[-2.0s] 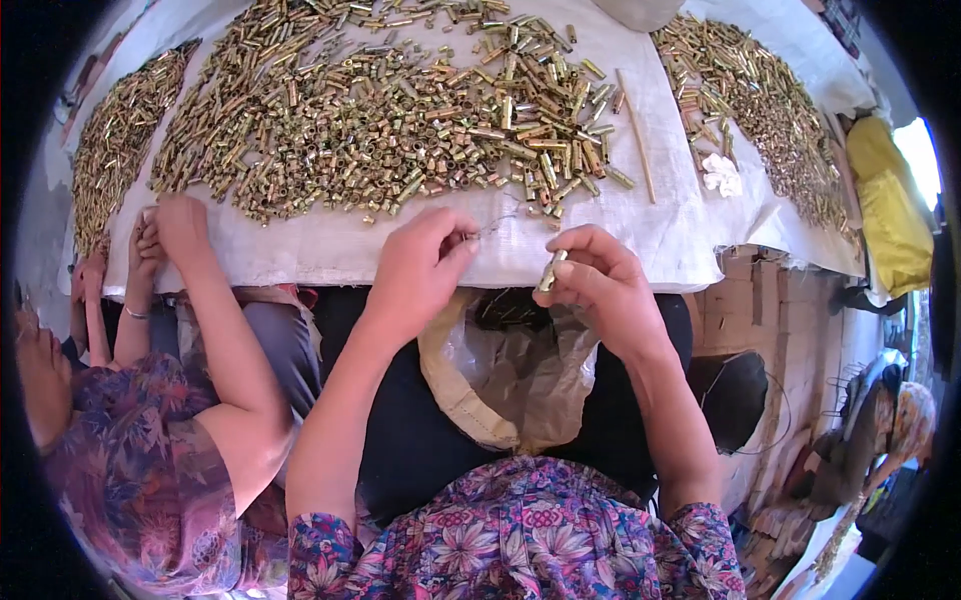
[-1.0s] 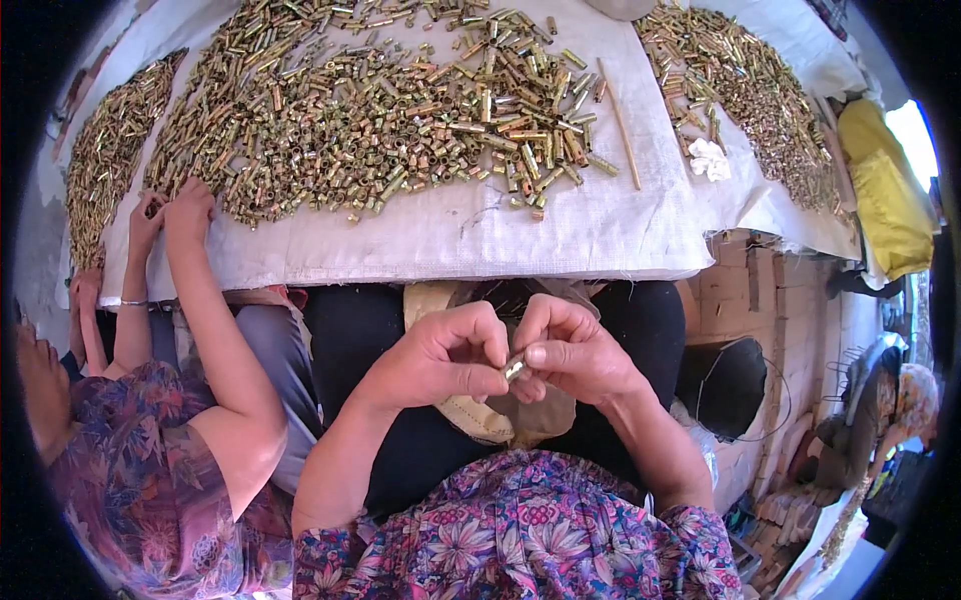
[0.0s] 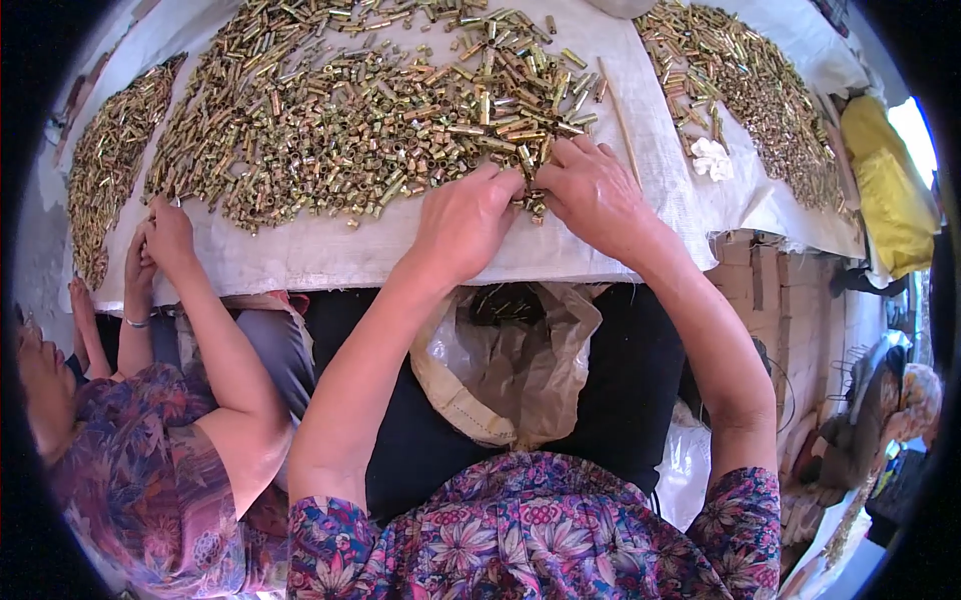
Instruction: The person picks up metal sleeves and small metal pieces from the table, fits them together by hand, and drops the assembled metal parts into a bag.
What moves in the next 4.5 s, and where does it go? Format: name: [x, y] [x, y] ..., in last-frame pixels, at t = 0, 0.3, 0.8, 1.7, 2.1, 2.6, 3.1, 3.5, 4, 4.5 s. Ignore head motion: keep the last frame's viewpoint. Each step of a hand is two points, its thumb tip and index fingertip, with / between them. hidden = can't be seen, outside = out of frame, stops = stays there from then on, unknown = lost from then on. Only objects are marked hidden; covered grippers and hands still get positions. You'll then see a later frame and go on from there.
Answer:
brass-colored metal sleeve: [541, 183] [549, 226] [529, 290] [517, 354] hidden hidden hidden hidden hidden hidden
small metal cone nut: hidden [493, 223] [516, 289] hidden hidden hidden hidden hidden hidden hidden
brass-colored metal sleeve: [565, 179] [565, 179] [565, 179] [565, 179] [560, 182] [555, 185] [515, 266] [515, 279] [499, 341] hidden
small metal cone nut: hidden hidden hidden hidden hidden [463, 184] [499, 271] [502, 276] [485, 340] hidden
left hand: [511, 214]/[508, 197] [492, 231]/[482, 222] [510, 289]/[507, 282] [495, 307]/[483, 294] [487, 196]/[482, 175] [454, 209]/[447, 199] [487, 266]/[493, 262] [488, 272]/[492, 272] [482, 319]/[481, 301] [463, 200]/[454, 184]
right hand: [557, 194]/[553, 185] [563, 239]/[565, 227] [536, 296]/[533, 282] [531, 311]/[528, 298] [539, 171]/[527, 146] [559, 186]/[565, 168] [544, 254]/[539, 252] [545, 277]/[542, 272] [531, 328]/[527, 319] [530, 186]/[533, 167]

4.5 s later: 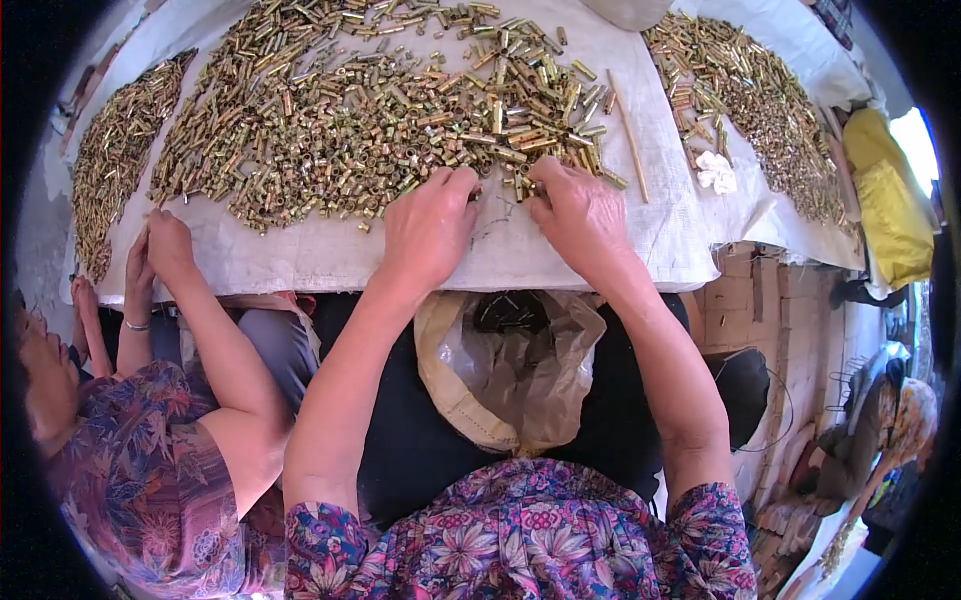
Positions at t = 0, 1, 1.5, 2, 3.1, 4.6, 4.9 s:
brass-colored metal sleeve: [536, 189] [533, 244] [534, 261] [526, 281] [500, 355] hidden hidden
small metal cone nut: hidden hidden [471, 231] [509, 283] hidden hidden hidden
brass-colored metal sleeve: hidden [519, 186] [519, 186] [519, 186] [519, 186] [572, 269] [559, 292]
small metal cone nut: hidden hidden hidden hidden hidden [547, 262] [537, 291]
left hand: [473, 207]/[465, 190] [490, 245]/[472, 238] [484, 242]/[468, 234] [498, 283]/[499, 276] [504, 308]/[494, 292] [538, 265]/[544, 253] [526, 286]/[528, 284]
right hand: [540, 195]/[544, 177] [539, 250]/[530, 226] [555, 251]/[554, 252] [550, 278]/[548, 275] [565, 288]/[563, 290] [599, 269]/[585, 265] [583, 289]/[572, 288]

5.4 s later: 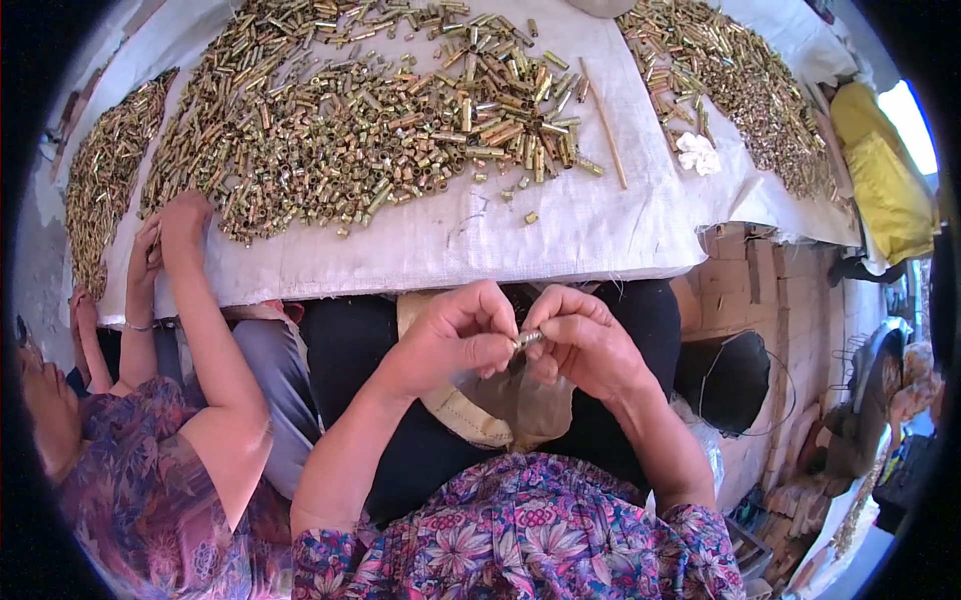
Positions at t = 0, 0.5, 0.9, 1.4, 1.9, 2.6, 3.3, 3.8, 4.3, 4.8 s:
brass-colored metal sleeve: [527, 339] [503, 336] hidden hidden hidden hidden hidden hidden hidden hidden
small metal cone nut: [514, 345] [485, 331] hidden hidden hidden hidden hidden hidden hidden hidden
brass-colored metal sleeve: hidden hidden hidden [552, 179] [507, 271] [510, 285] [498, 325] hidden hidden hidden
small metal cone nut: hidden hidden hidden hidden [495, 266] [500, 284] [492, 324] hidden hidden hidden
brass-colored metal sleeve: hidden hidden hidden hidden hidden hidden [564, 149] [571, 140] [563, 202] [541, 268]
left hand: [508, 343]/[502, 332] [478, 328]/[476, 312] [518, 208]/[515, 184] [490, 208]/[488, 198] [482, 254]/[489, 254] [488, 268]/[493, 275] [478, 314]/[491, 318] [504, 340]/[488, 324] [536, 220]/[524, 205] [515, 276]/[516, 273]
right hand: [549, 321]/[537, 326] [533, 321]/[518, 313] [548, 176]/[552, 150] [552, 186]/[553, 168] [520, 273]/[518, 252] [522, 294]/[527, 277] [509, 337]/[516, 319] [577, 151]/[588, 136] [580, 210]/[588, 205] [546, 283]/[537, 253]

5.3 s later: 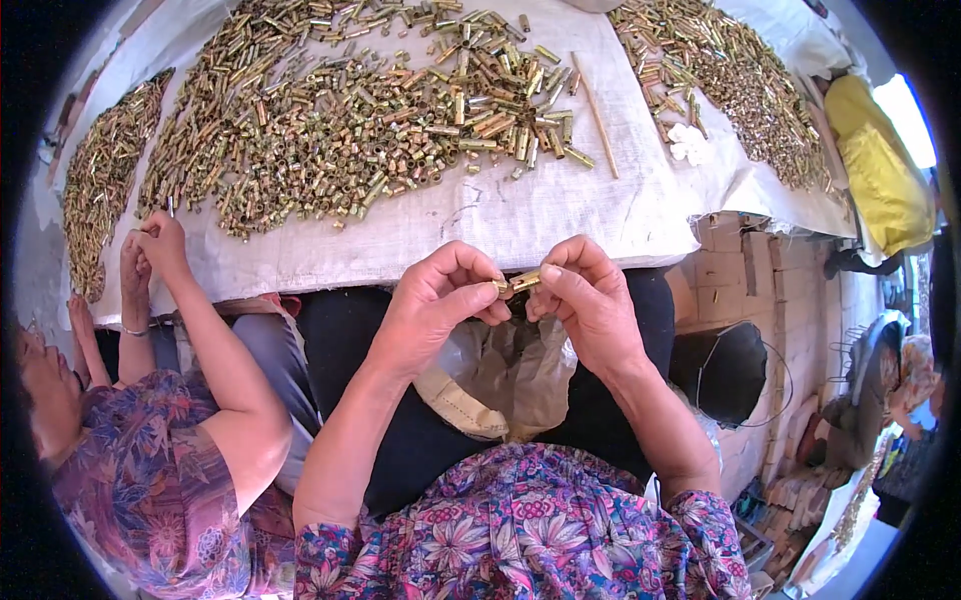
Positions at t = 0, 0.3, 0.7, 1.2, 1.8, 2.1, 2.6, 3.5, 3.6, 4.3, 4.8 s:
brass-colored metal sleeve: [524, 280] [519, 284] [512, 297] [516, 328] [514, 309] [518, 367] [503, 347] hidden hidden hidden hidden
small metal cone nut: [502, 285] [497, 286] [495, 302] [504, 334] [500, 312] [511, 374] hidden hidden hidden hidden hidden
brass-colored metal sleeve: hidden hidden hidden hidden hidden hidden hidden [528, 217] [525, 221] [509, 274] hidden
small metal cone nut: hidden hidden hidden hidden hidden hidden hidden [485, 227] [485, 231] [492, 274] hidden
left hand: [494, 286]/[494, 281] [490, 290]/[490, 283] [493, 309]/[491, 297] [500, 343]/[491, 326] [495, 325]/[491, 312] [507, 383]/[507, 357] [489, 262]/[484, 241] [478, 231]/[478, 224] [479, 234]/[479, 228] [486, 279]/[483, 271] [464, 260]/[464, 240]
right hand: [551, 266]/[550, 266] [545, 278]/[546, 279] [538, 285]/[537, 291] [537, 310]/[535, 312] [534, 304]/[538, 307] [530, 345]/[532, 345] [548, 202]/[548, 200] [543, 198]/[543, 194] [542, 205]/[541, 202] [530, 273]/[529, 268] [529, 240]/[527, 224]

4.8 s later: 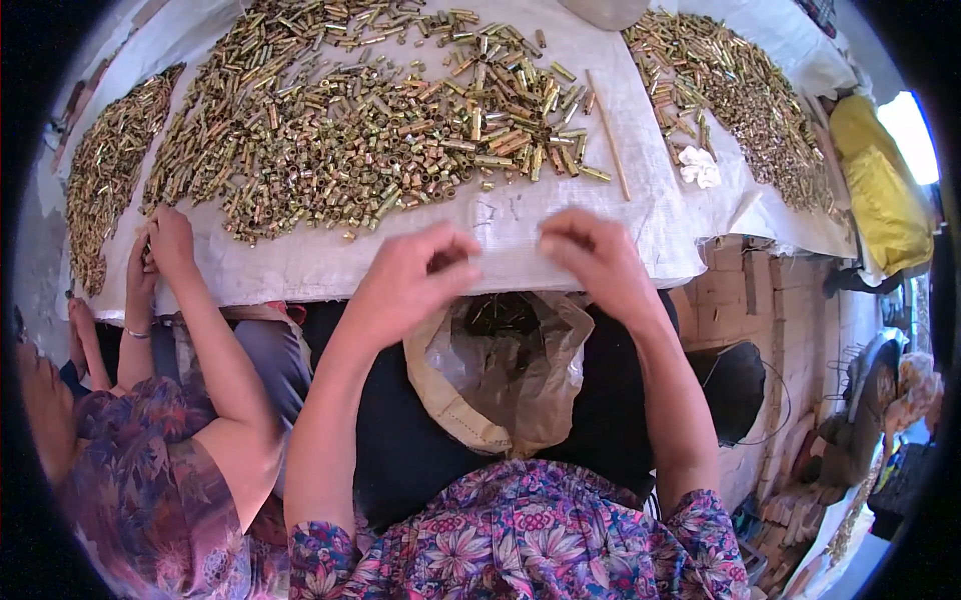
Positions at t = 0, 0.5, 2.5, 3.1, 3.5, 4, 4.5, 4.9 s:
brass-colored metal sleeve: [554, 160] [539, 163] [505, 375] hidden hidden hidden hidden hidden
brass-colored metal sleeve: hidden hidden hidden hidden hidden [570, 198] [563, 204] [566, 226]
left hand: [476, 279]/[475, 258] [483, 195]/[483, 180] [491, 395]/[494, 361] [477, 173]/[465, 133] [482, 257]/[482, 198] [467, 215]/[464, 191] [490, 199]/[495, 183] [476, 228]/[473, 222]
right hand: [540, 261]/[538, 244] [536, 180]/[541, 147] [525, 352]/[517, 353] [505, 149]/[505, 126] [529, 209]/[522, 185] [574, 212]/[572, 187] [574, 215]/[579, 207] [584, 232]/[574, 229]

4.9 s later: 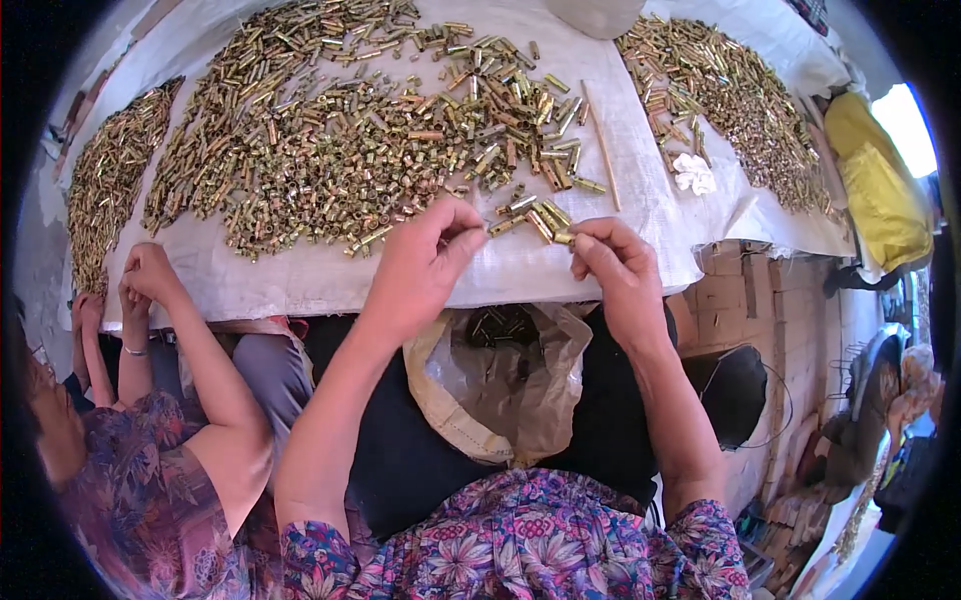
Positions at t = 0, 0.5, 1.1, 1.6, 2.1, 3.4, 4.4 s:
brass-colored metal sleeve: [565, 237] [517, 302] [521, 308] [511, 325] [506, 337] hidden hidden
small metal cone nut: [488, 231] [501, 301] [490, 313] [495, 329] [491, 337] hidden hidden
left hand: [475, 240]/[473, 234] [491, 298]/[495, 291] [481, 318]/[479, 306] [485, 333]/[488, 323] [483, 337]/[482, 334] [426, 288]/[415, 277] [452, 292]/[445, 286]
right hand: [582, 242]/[573, 239] [539, 302]/[530, 296] [541, 302]/[545, 299] [527, 317]/[523, 318] [520, 337]/[524, 337] [532, 286]/[536, 269] [541, 257]/[536, 259]

